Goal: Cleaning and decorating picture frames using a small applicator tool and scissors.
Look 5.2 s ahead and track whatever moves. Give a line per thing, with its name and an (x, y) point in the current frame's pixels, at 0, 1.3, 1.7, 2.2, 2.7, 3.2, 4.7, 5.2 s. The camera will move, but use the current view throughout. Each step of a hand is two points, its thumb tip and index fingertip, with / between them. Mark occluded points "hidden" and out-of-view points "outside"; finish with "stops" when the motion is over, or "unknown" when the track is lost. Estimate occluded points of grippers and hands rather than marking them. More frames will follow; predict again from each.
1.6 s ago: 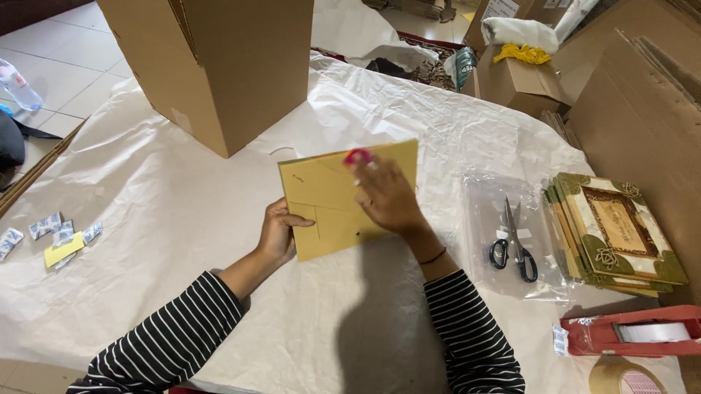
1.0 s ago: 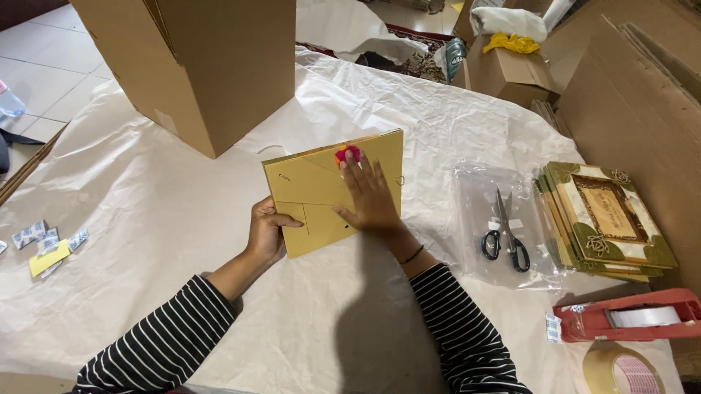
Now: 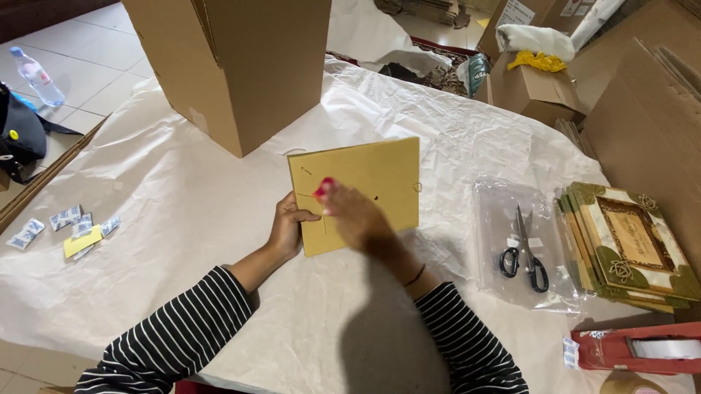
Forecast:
picture frame with yellow backing: (356, 195) (350, 196) (347, 196) (347, 197) (379, 215) (388, 222) (382, 231) (393, 231)
small pink and blue cloth: (324, 189) (333, 223) (362, 212) (403, 197) (452, 178) (467, 176) hidden hidden
left hand: (317, 216)/(316, 191) (322, 206)/(312, 191) (321, 203)/(312, 189) (323, 204)/(314, 189) (344, 236)/(342, 225) (344, 253)/(341, 246) (345, 255)/(332, 252) (344, 260)/(331, 260)
right hand: (336, 216)/(322, 198) (332, 244)/(334, 238) (361, 219)/(367, 223) (388, 194)/(396, 203) (446, 179)/(447, 164) (492, 161)/(457, 176) (372, 219)/(380, 208) (329, 258)/(330, 231)

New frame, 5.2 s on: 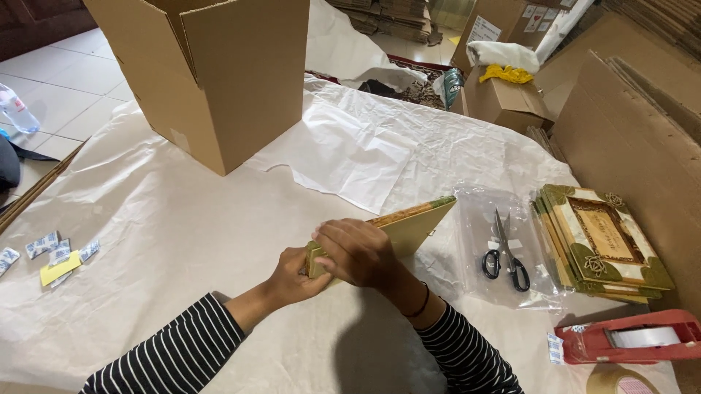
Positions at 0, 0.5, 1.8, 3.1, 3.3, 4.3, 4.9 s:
picture frame with yellow backing: (378, 236) (367, 232) (367, 229) (360, 228) (359, 227) (364, 234) (365, 233)
small pink and blue cloth: hidden hidden (383, 250) (388, 231) (364, 256) (368, 240) (374, 264)
left hand: (331, 267)/(318, 268) (333, 249)/(319, 249) (331, 251)/(325, 239) (332, 243)/(319, 242) (332, 241)/(319, 240) (334, 251)/(321, 249) (332, 249)/(320, 248)
right hand: (315, 263)/(315, 237) (337, 277)/(334, 258) (300, 293)/(337, 291) (325, 281)/(327, 257) (338, 261)/(340, 256) (374, 251)/(365, 242) (365, 287)/(365, 273)

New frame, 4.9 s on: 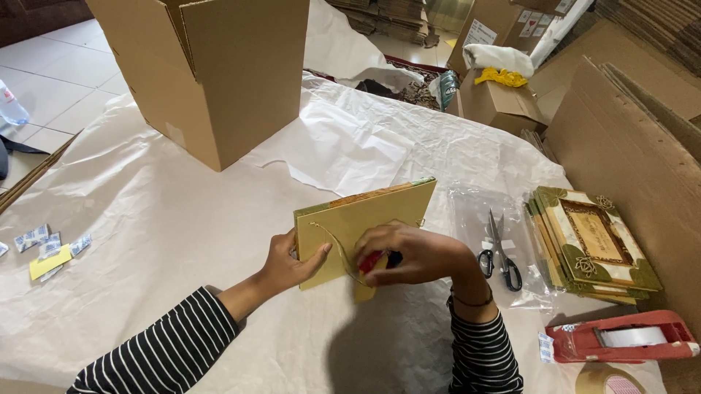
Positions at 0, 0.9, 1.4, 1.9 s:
small pink and blue cloth: (370, 260) (366, 268) (343, 269) (375, 242)
right hand: (362, 283)/(361, 270) (348, 303)/(357, 273) (318, 280)/(340, 268) (326, 268)/(328, 275)

